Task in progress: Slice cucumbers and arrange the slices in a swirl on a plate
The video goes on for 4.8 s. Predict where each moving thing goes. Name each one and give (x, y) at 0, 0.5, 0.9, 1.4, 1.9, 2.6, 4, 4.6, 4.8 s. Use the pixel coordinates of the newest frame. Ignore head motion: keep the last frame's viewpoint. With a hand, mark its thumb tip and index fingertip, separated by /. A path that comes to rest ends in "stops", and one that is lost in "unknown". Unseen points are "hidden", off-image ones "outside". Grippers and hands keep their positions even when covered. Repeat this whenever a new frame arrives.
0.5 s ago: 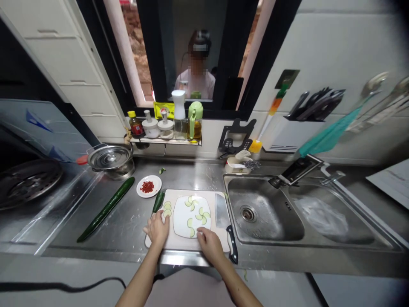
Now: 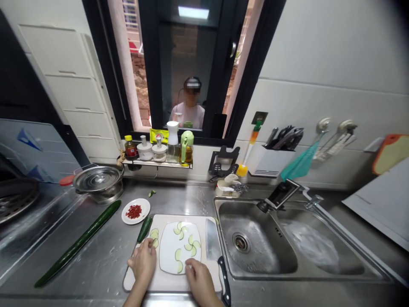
thin cucumber slice: (154, 243) (179, 252) (177, 250) (175, 251) (177, 254) (177, 257) (170, 256) (173, 252) (175, 255)
left hand: (150, 246)/(153, 242) (177, 250)/(176, 247) (177, 250)/(176, 251) (177, 251)/(177, 255) (176, 251)/(177, 252) (173, 254)/(177, 254) (172, 254)/(171, 245) (170, 254)/(169, 252) (171, 256)/(170, 254)
right hand: (188, 265)/(184, 263) (180, 252)/(178, 248) (177, 248)/(180, 253) (175, 247)/(181, 256) (176, 246)/(178, 254) (177, 251)/(176, 255) (173, 253)/(176, 258) (179, 249)/(177, 251) (180, 251)/(178, 252)

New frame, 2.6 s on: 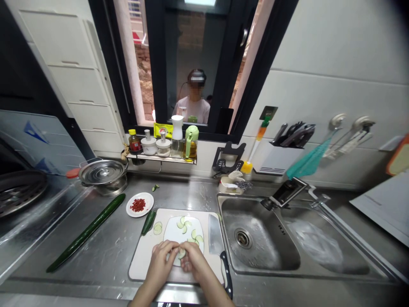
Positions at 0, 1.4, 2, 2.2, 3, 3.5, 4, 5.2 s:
left hand: (177, 248)/(180, 249) (176, 248)/(175, 240) (174, 248)/(173, 245) (174, 250)/(174, 248) (174, 251)/(175, 250) (177, 249)/(176, 250) (178, 249)/(176, 249) (165, 235)/(163, 230)
right hand: (181, 245)/(179, 249) (176, 247)/(179, 252) (182, 243)/(181, 245) (184, 245)/(182, 246) (184, 248)/(183, 247) (187, 249)/(187, 246) (187, 250)/(187, 248) (194, 246)/(191, 248)

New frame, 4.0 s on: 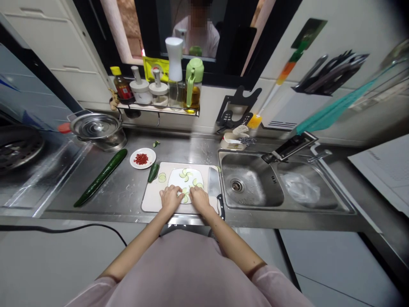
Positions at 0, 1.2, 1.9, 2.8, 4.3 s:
left hand: (183, 193)/(181, 193) (171, 183)/(169, 179) (163, 179)/(161, 176) (162, 179)/(163, 175) (163, 179)/(165, 178)

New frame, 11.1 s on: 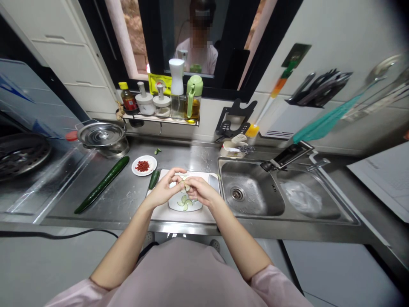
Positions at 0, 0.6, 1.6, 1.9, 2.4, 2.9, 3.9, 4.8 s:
thin cucumber slice: (185, 182) (184, 182) (180, 181) (176, 181) (176, 185) (175, 189) stops
left hand: (186, 185)/(186, 173) (184, 183)/(183, 183) (180, 181)/(181, 178) (178, 178)/(176, 173) (176, 181)/(175, 175) (174, 186)/(174, 181) (173, 188)/(173, 185) (175, 187)/(175, 185)
right hand: (184, 183)/(189, 185) (185, 182)/(188, 185) (183, 181)/(186, 185) (177, 180)/(180, 184) (175, 184)/(178, 189) (175, 192)/(176, 195) stops

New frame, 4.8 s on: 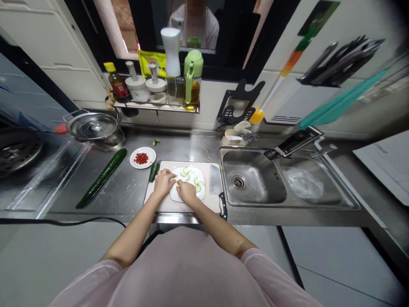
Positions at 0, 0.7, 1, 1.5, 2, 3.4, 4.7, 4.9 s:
thin cucumber slice: hidden hidden hidden (164, 178) (164, 179) (179, 177) (181, 183) (180, 182)
left hand: (176, 179)/(176, 177) (176, 180)/(177, 177) (175, 178)/(175, 176) (153, 176)/(152, 173) (164, 181)/(159, 176) (180, 178)/(178, 173) (180, 184)/(182, 178) (180, 185)/(180, 178)
right hand: (178, 186)/(179, 184) (179, 186)/(179, 183) (179, 185)/(180, 182) (221, 173)/(220, 174) (214, 182)/(212, 183) (181, 176)/(182, 179) (181, 184)/(185, 187) (181, 185)/(183, 188)

